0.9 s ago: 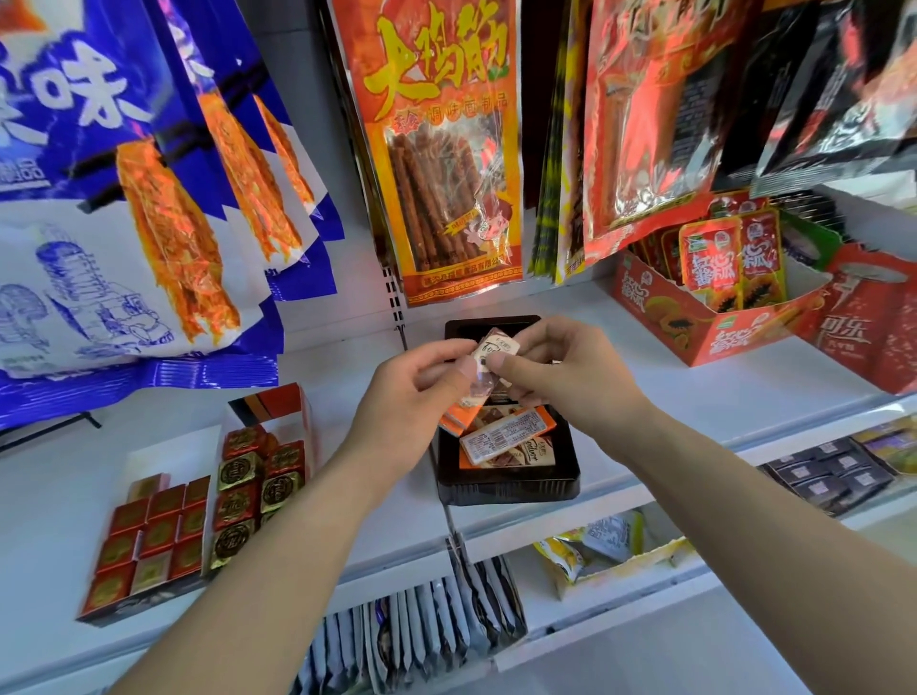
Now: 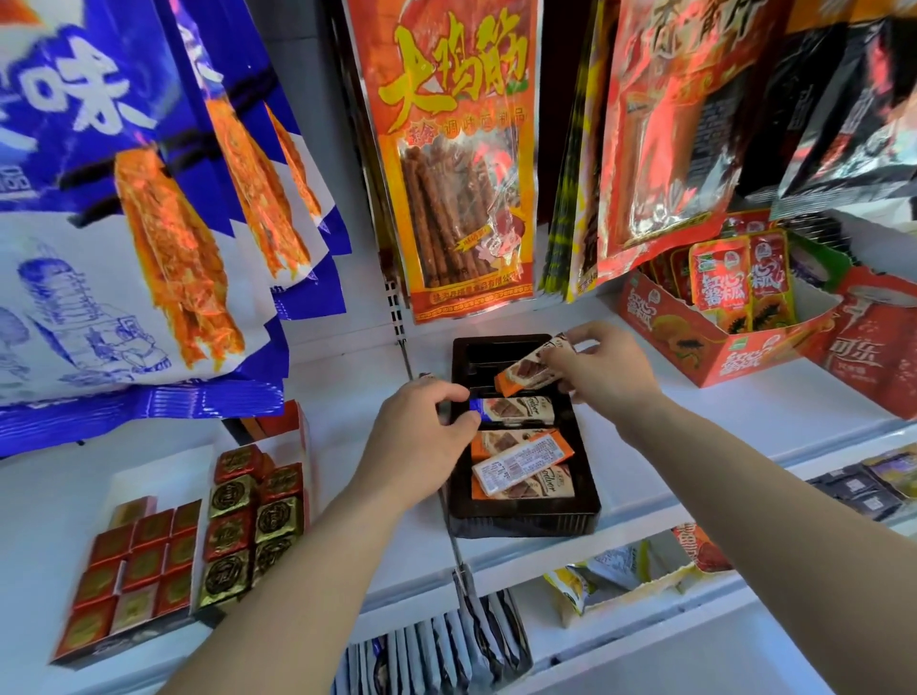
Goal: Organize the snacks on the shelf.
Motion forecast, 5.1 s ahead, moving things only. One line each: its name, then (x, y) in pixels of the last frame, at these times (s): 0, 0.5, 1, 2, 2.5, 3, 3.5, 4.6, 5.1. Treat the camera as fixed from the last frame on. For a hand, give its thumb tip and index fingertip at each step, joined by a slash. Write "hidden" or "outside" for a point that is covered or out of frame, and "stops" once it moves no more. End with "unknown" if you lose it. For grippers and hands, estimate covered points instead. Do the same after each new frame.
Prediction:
orange and white chocolate bar: (533, 367) (532, 364) (510, 382) (509, 391) stops
orange and white chocolate bar: (521, 461) (521, 461) (521, 461) (521, 461) (517, 450) (526, 427) (520, 425) (528, 419) (534, 441)
orange and white chocolate bar: hidden (429, 384) (429, 384) (429, 384) (429, 384) (430, 399) (398, 396) (479, 416) (490, 403)
left hand: (473, 407)/(469, 383) (474, 410)/(476, 392) (470, 408)/(473, 392) (485, 425)/(484, 407) (510, 457)/(498, 445) (429, 423)/(415, 408) (373, 377)/(369, 356) (465, 403)/(470, 387) (485, 405)/(477, 375)
right hand: (545, 347)/(561, 346) (536, 341)/(549, 337) (538, 359)/(537, 345) (543, 386)/(531, 393) (542, 436)/(547, 429) (549, 422)/(550, 390) (534, 401)/(532, 375) (536, 377)/(537, 360) (509, 409)/(520, 391)

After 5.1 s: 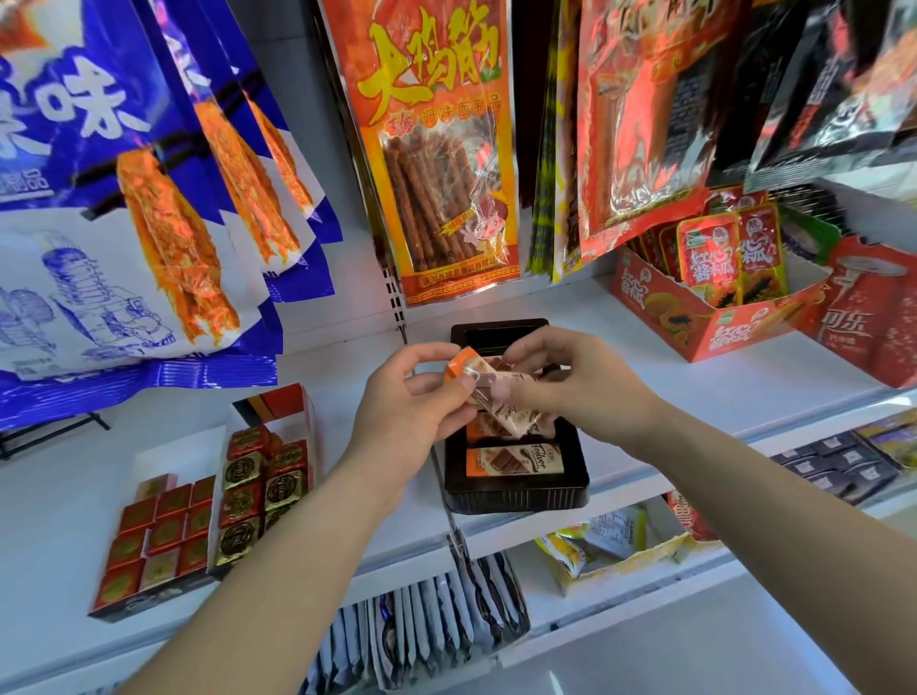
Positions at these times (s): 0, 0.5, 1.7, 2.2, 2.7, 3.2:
orange and white chocolate bar: (516, 411) (507, 390) hidden hidden hidden hidden
orange and white chocolate bar: (477, 378) (496, 367) (500, 343) (496, 354) stops
black plastic tray: (513, 420) (513, 420) (513, 420) (513, 420) (513, 420) (601, 373)
box of red square chocolates: (158, 532) (158, 532) (158, 532) (158, 532) (204, 532) (430, 440)
box of gold and red chocolates: (264, 477) (264, 477) (264, 477) (264, 477) (336, 462) (512, 397)
left hand: (473, 380)/(466, 353) (477, 379)/(470, 348) (476, 395)/(457, 358) (233, 518)/(211, 468) (272, 568)/(232, 511) (461, 488)/(428, 435)
right hand: (494, 382)/(507, 367) (527, 362)/(529, 354) (537, 338)/(524, 342) (381, 501)/(381, 453) (340, 555)/(340, 490) (541, 444)/(566, 382)

